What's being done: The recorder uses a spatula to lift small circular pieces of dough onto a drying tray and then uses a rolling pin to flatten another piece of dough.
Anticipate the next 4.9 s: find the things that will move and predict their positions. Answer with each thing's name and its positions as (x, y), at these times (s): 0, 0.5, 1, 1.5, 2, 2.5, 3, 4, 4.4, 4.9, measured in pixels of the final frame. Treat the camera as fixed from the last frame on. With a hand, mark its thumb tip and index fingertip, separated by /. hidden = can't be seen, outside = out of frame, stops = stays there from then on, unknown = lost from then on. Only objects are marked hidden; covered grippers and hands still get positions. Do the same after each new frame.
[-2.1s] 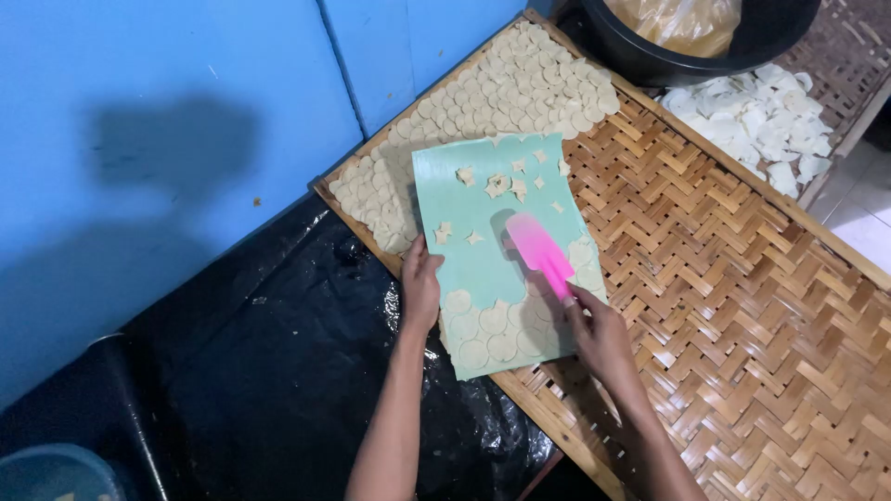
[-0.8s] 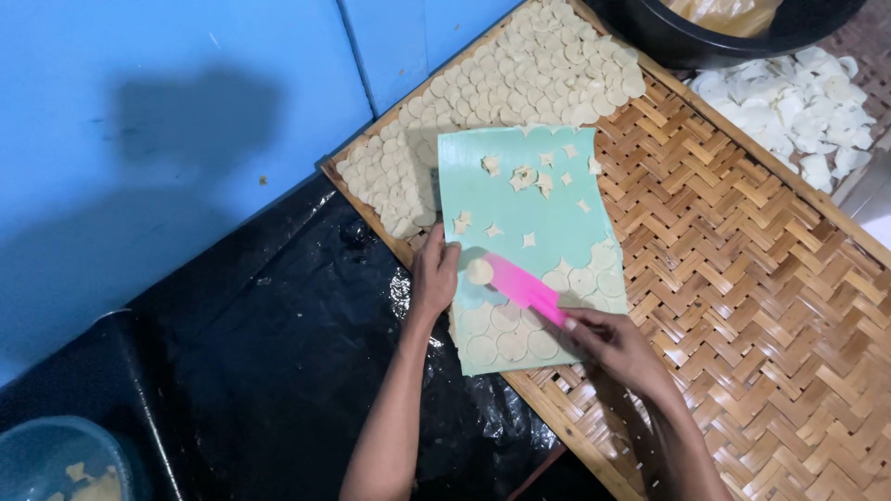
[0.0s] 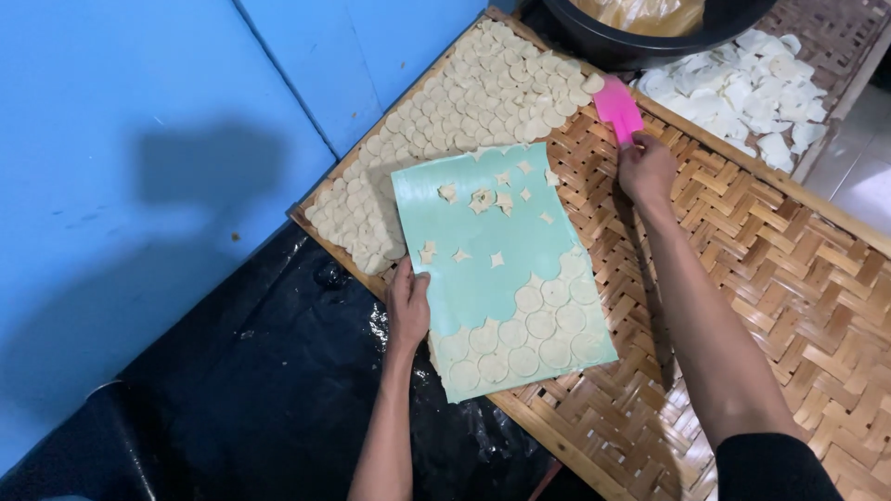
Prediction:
pink spatula: (620, 110) (630, 102) (563, 281) (555, 263) (543, 242) (570, 274) (575, 296) (629, 149) (636, 110) (655, 104)
mint green plastic sheet: (501, 270) (503, 271) (488, 258) (486, 259) (488, 257) (491, 258) stops
small round dough piece: (529, 298) (529, 298) (529, 298) (529, 298) (529, 298) (529, 298) (523, 283) (599, 124) (607, 91) (612, 100)
right hand: (630, 145)/(637, 136) (643, 151)/(650, 125) (610, 322)/(608, 299) (603, 311)/(592, 283) (581, 285)/(579, 267) (612, 316)/(614, 302) (611, 331)/(614, 316) (639, 196)/(648, 179) (649, 151)/(654, 131) (668, 160)/(675, 125)

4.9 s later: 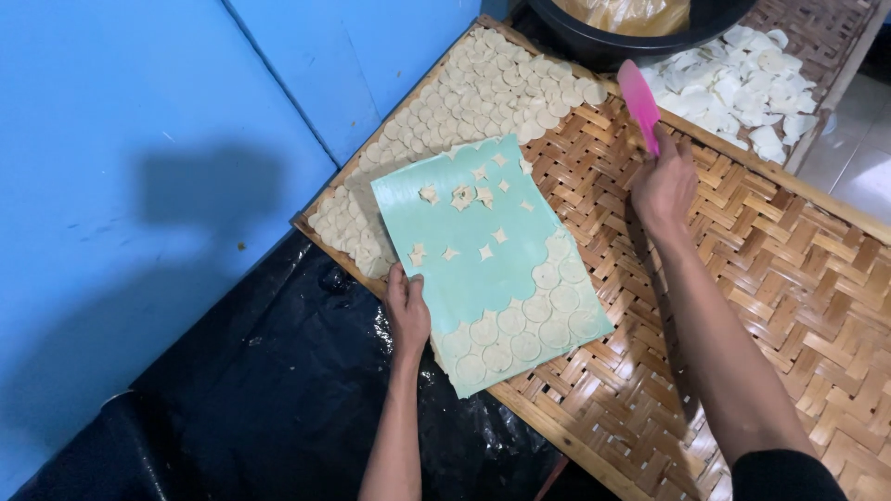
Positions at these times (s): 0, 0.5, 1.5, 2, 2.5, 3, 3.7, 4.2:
pink spatula: (640, 103) (606, 213) (530, 267) (536, 266) (533, 265) (519, 268) (599, 183) (641, 125)
mint green plastic sheet: (490, 264) (520, 302) (463, 316) (476, 312) stops
small round dough piece: hidden hidden (484, 251) (484, 251) (484, 251) (475, 253) (564, 160) (612, 102)
left hand: (418, 277)/(418, 261) (467, 312)/(466, 310) (498, 376)/(506, 383) (505, 375)/(513, 379) (504, 374)/(516, 389) (500, 377)/(513, 389) stops
right hand: (657, 157)/(661, 123) (633, 271)/(636, 240) (573, 330)/(560, 286) (573, 327)/(563, 284) (575, 322)/(558, 282) (560, 308)/(549, 284) (619, 229)/(625, 212) (647, 157)/(655, 148)

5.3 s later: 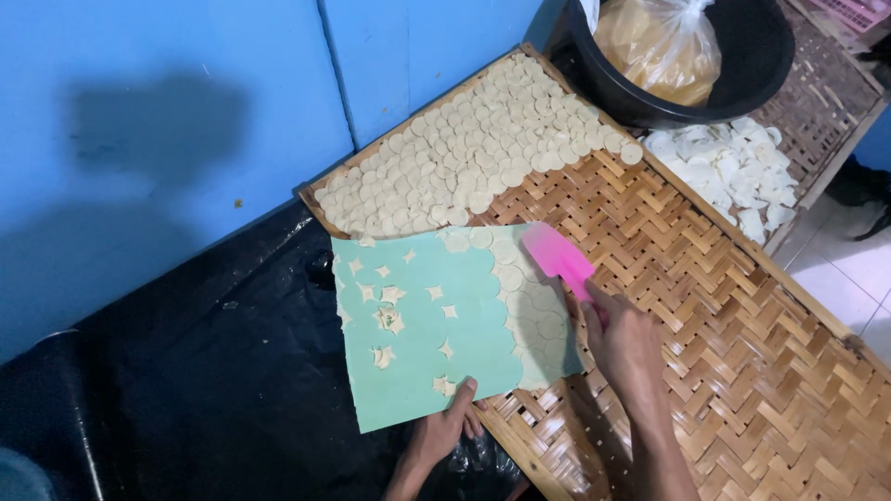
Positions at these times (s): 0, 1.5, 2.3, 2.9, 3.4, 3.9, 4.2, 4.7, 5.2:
pink spatula: (561, 259) (539, 258) (520, 256) (642, 180) (637, 164) (543, 241) (513, 249) (507, 258) (509, 270)
small round dough piece: (480, 238) (480, 238) (482, 233) (619, 153) (609, 154) stops
right hand: (584, 305)/(587, 282) (562, 297)/(563, 279) (548, 295)/(546, 280) (649, 219)/(657, 208) (652, 211)/(655, 182) (576, 284)/(575, 264) (549, 291)/(543, 268) (542, 295)/(538, 275) (548, 306)/(540, 293)

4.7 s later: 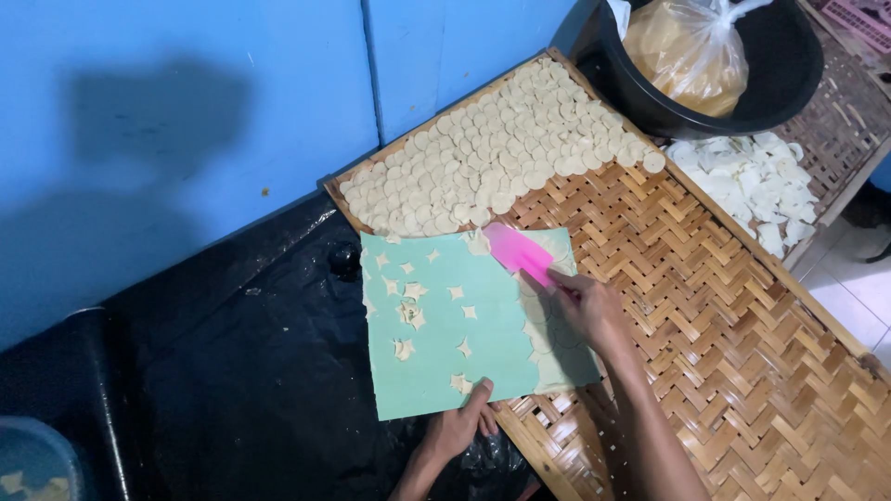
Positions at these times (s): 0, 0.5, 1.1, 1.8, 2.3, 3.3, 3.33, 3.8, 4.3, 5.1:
pink spatula: (522, 255) (523, 267) (548, 366) (556, 359) (603, 241) (653, 173) (655, 173) (525, 369) (518, 387) (560, 333)
small round dough piece: (479, 244) (481, 248) (503, 364) (517, 359) (570, 214) (614, 162) (614, 162) (614, 162) (614, 162) hidden
left hand: (485, 384)/(493, 394) (486, 381)/(495, 395) (486, 376)/(491, 386) (480, 371)/(487, 382) (484, 373)/(487, 382) (482, 367)/(485, 377) (481, 366)/(486, 377) (476, 360)/(488, 371) (474, 363)/(484, 371) (485, 380)/(490, 379)
right hand: (556, 293)/(552, 272) (561, 303)/(553, 290) (609, 392)/(589, 375) (613, 384)/(594, 373) (635, 290)/(630, 277) (663, 226)/(668, 198) (660, 229)/(666, 204) (569, 425)/(563, 398) (554, 439)/(554, 414) (577, 396)/(582, 370)

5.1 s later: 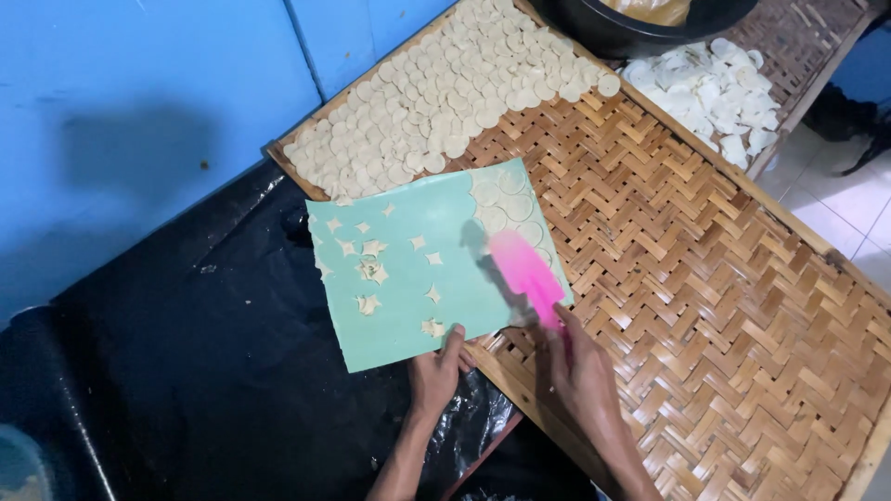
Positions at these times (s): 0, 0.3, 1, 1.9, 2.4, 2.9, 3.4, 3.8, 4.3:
pink spatula: (529, 276) (554, 280) (562, 298) (555, 298) (554, 299) (547, 313) (521, 335) (522, 341) (554, 268)
mint green plastic sheet: (437, 264) (418, 265) (411, 267) (413, 267) (415, 266) (415, 270) stops
small round dough piece: (519, 302) (519, 302) (519, 302) (519, 302) (515, 298) (509, 303) (477, 334) (483, 343) (512, 248)
right hand: (548, 334)/(553, 309) (588, 337)/(592, 307) (599, 348)/(601, 326) (597, 344)/(596, 321) (601, 341)/(598, 320) (596, 351)/(581, 343) (575, 363)/(561, 347) (578, 363)/(561, 352) (592, 315)/(580, 306)

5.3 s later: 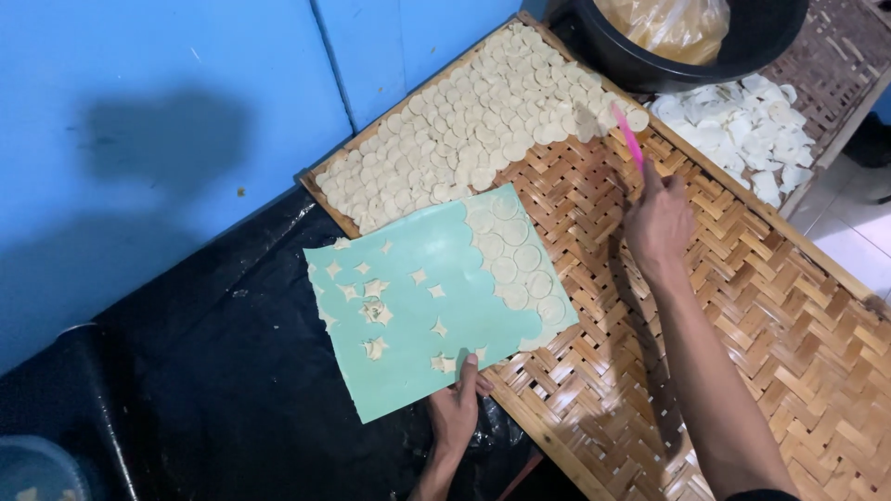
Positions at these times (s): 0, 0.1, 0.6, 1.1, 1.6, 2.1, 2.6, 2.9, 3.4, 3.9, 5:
pink spatula: (629, 136) (613, 165) (571, 308) (541, 305) (493, 317) (577, 310) (566, 307) (553, 312) (610, 191) (607, 147) (553, 274)
small round dough piece: (517, 296) (517, 296) (517, 296) (517, 296) (517, 296) (517, 296) (519, 295) (515, 296) (579, 168) (579, 131) (588, 125)
right hand: (648, 195)/(649, 161) (630, 218)/(635, 196) (606, 354)/(609, 332) (577, 358)/(575, 331) (535, 366)/(532, 339) (611, 367)/(616, 341) (602, 356)/(600, 331) (595, 361)/(591, 344) (623, 236)/(626, 224) (621, 187)/(626, 167) (592, 325)/(589, 299)

